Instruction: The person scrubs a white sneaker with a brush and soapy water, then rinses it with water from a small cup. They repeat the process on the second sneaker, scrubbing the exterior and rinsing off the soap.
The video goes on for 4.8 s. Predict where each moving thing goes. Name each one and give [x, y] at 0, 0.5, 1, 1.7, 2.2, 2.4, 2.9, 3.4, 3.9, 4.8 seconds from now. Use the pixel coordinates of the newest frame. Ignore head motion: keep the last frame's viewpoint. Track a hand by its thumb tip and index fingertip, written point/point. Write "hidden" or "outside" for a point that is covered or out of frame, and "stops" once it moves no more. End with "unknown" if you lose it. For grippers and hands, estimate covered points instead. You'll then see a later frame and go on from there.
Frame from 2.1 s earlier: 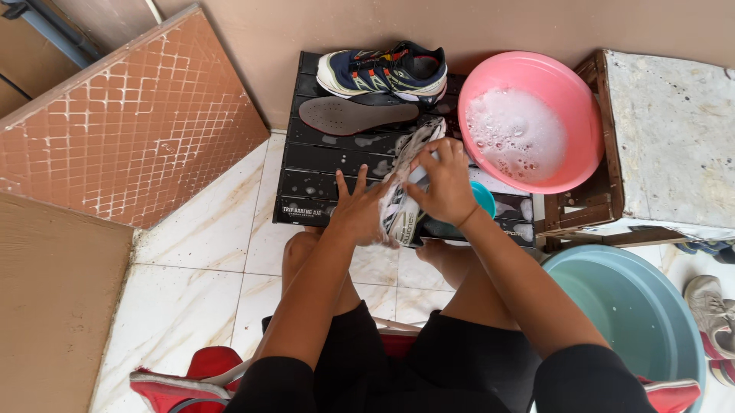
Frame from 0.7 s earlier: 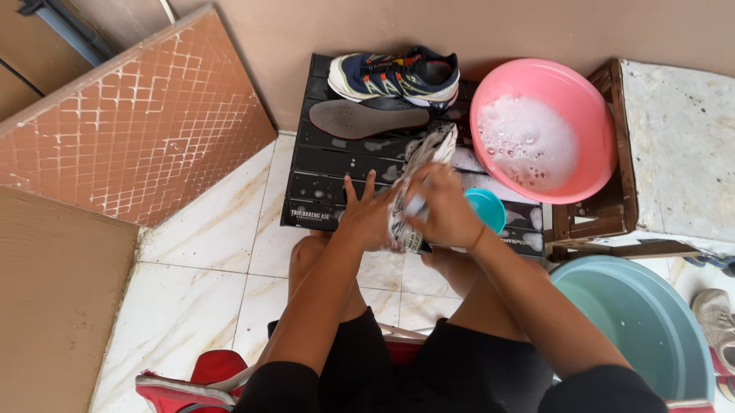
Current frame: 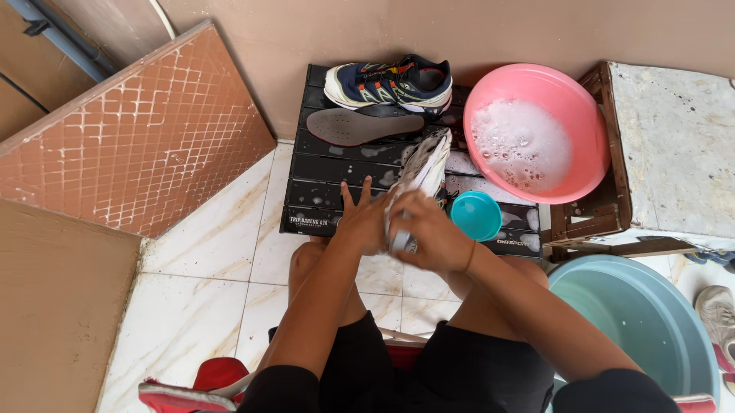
navy and white sneaker: [418, 181] [417, 189] [425, 179] [420, 192] [422, 180] [421, 180] [416, 198] [418, 200] stops
white scrub brush: [400, 235] [431, 187] [414, 227] [428, 186] [407, 230] [404, 216] [435, 177] stops
left hand: [393, 248]/[401, 185] [401, 254]/[399, 186] [406, 250]/[402, 185] [405, 249]/[398, 185] [407, 250]/[400, 188] [408, 240]/[401, 183] [409, 249]/[397, 188] [398, 216]/[394, 197] stops
right hand: [391, 253]/[392, 239] [414, 201]/[425, 183] [398, 247]/[401, 228] [410, 200]/[418, 184] [390, 246]/[397, 231] [391, 229]/[397, 214] [416, 183]/[428, 169] stops

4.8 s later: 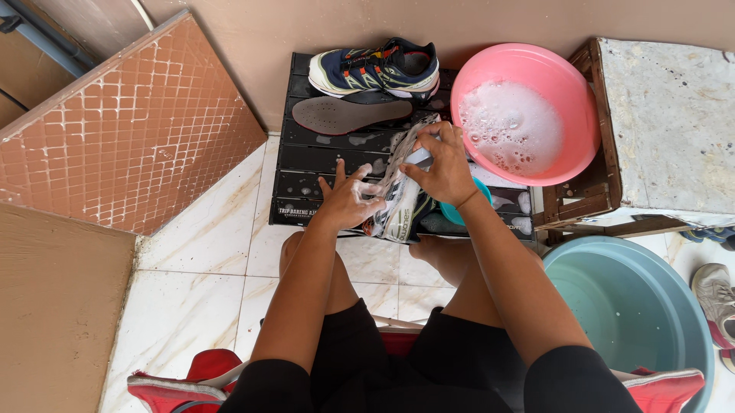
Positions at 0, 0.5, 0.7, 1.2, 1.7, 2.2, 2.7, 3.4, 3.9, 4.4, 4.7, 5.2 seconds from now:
navy and white sneaker: [402, 184] [406, 169] [397, 180] [406, 188] [379, 198] [382, 197] [372, 196] stops
white scrub brush: [418, 157] [389, 204] [404, 161] [439, 159] [423, 176] [435, 150] stops
small teal cup: [462, 206] [462, 206] [462, 206] [462, 206] [462, 206] [459, 209] [407, 201] [364, 184] [381, 141] [333, 107] [335, 114] [377, 174]
left hand: [388, 200]/[382, 187] [396, 225]/[386, 179] [401, 231]/[385, 184] [404, 216]/[375, 187] [348, 209]/[335, 192] [374, 192]/[361, 187] [390, 176]/[384, 187] [359, 150]/[371, 152] [371, 155]/[359, 125] [362, 143]/[308, 125] [338, 139]/[320, 126] [371, 173]/[371, 163]
right hand: [401, 166]/[416, 153] [382, 213]/[383, 204] [399, 172]/[406, 161] [421, 158]/[435, 149] [411, 174]/[419, 162] [446, 232]/[450, 171] [408, 209]/[425, 146] [374, 200]/[379, 125] [390, 179]/[385, 177] [378, 119]/[369, 118] [362, 183]/[381, 90] [392, 190]/[365, 126]

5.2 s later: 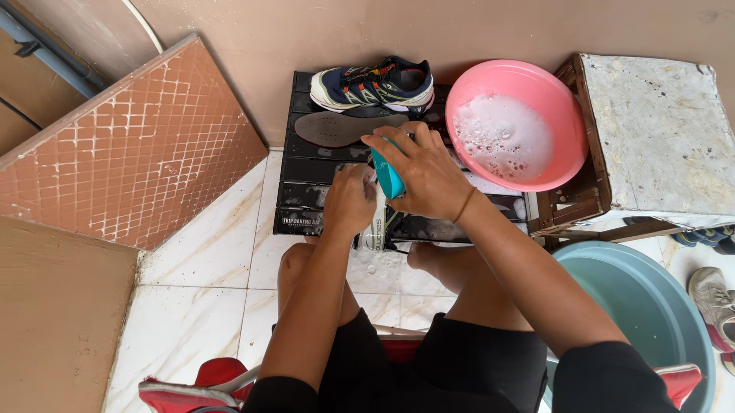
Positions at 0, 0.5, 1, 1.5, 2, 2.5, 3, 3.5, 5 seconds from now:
navy and white sneaker: [377, 201] [378, 184] [295, 173] [175, 207] [162, 231] [280, 208] [406, 208] [409, 206] [381, 170]
small teal cup: [388, 172] [462, 174] [574, 199] [478, 217] [474, 210] [485, 220] [442, 210] [462, 180] [468, 214]
left hand: [372, 184]/[372, 175] [369, 222]/[360, 178] [286, 210]/[267, 167] [158, 241]/[127, 205] [149, 259]/[119, 232] [265, 226]/[246, 186] [382, 211]/[383, 179] [395, 213]/[388, 178] [360, 201]/[339, 148]
right hand: [393, 199]/[366, 138] [461, 207]/[465, 146] [562, 233]/[589, 173] [466, 238]/[490, 196] [463, 238]/[482, 188] [477, 264]/[483, 182] [436, 242]/[451, 184] [447, 201]/[482, 165] [456, 194]/[446, 168]

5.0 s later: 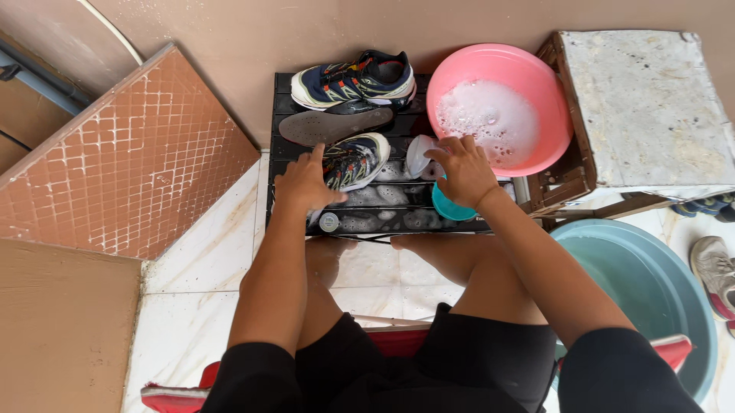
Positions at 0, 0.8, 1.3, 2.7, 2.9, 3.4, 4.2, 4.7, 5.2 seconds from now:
navy and white sneaker: [347, 164] [340, 187] [337, 190] [348, 186] [349, 187] [345, 189] [348, 178] [360, 176] [360, 180]
white scrub brush: [420, 155] [420, 155] [420, 155] [420, 155] [420, 155] [418, 157] [414, 143] [479, 149] [433, 153]
small teal cup: [454, 201] [444, 192] [397, 191] [449, 206] [467, 204] [473, 197] stops
left hand: [343, 196]/[320, 144] [310, 168]/[301, 141] [290, 161]/[283, 156] [339, 185]/[324, 151] [342, 210]/[334, 163] [325, 181]/[338, 167] [332, 168]/[306, 115] [373, 206]/[358, 170] [370, 203]/[349, 161]
right hand: [440, 182]/[428, 156] [446, 222]/[450, 171] [396, 221]/[409, 164] [452, 235]/[470, 186] [467, 235]/[488, 193] [429, 175]/[417, 158] [421, 159]/[415, 146] [469, 146]/[480, 141] [419, 171]/[432, 141]

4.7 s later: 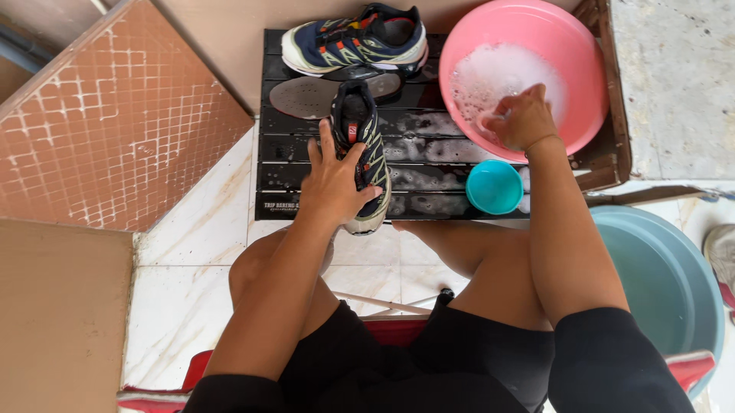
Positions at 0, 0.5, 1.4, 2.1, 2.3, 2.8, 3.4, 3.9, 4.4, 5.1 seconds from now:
navy and white sneaker: [361, 156] [361, 158] [360, 152] [362, 147] [361, 143] stops
white scrub brush: [496, 124] [444, 133] [384, 174] [389, 154] [390, 152] [391, 155] [371, 188] [382, 153] [378, 166] [377, 166]
left hand: [375, 190]/[359, 148] [371, 184]/[349, 136] [369, 240]/[372, 157] [367, 233]/[368, 158] [367, 223]/[366, 152] [363, 222]/[366, 144] [352, 196]/[362, 128] [357, 214]/[360, 134] [351, 203]/[364, 135] [352, 210]/[362, 134]
right hand: [485, 121]/[497, 116] [428, 154]/[446, 119] [373, 191]/[378, 162] [375, 166]/[388, 138] [378, 164]/[389, 136] [379, 169]/[386, 150] [363, 204]/[366, 186] [375, 166]/[378, 155] [374, 177]/[378, 164] [380, 174]/[383, 165]

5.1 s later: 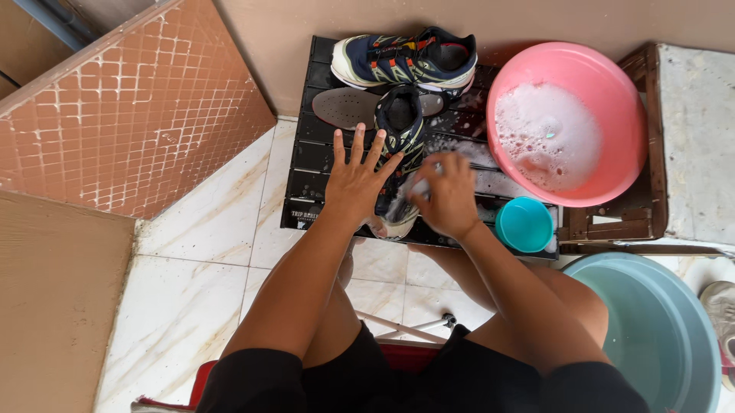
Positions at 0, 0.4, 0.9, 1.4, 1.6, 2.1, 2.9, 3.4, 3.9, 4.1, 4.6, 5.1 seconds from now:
white scrub brush: [416, 189] [400, 215] [403, 205] [407, 193] [412, 191] [406, 212] [411, 203] [417, 220] [410, 234] [409, 231] [414, 218] [425, 204]
left hand: [378, 228]/[401, 154] [369, 212]/[399, 154] [370, 217]/[402, 153] [379, 233]/[399, 152] stops
right hand: [412, 195]/[417, 187] [388, 229]/[394, 215] [398, 213]/[405, 207] [401, 204]/[410, 192] [408, 200]/[414, 188] [395, 226]/[399, 212] [407, 224]/[410, 212] [403, 240]/[411, 229] [395, 252]/[406, 240] [392, 252]/[404, 239] [402, 233]/[411, 225] [413, 213]/[424, 206]

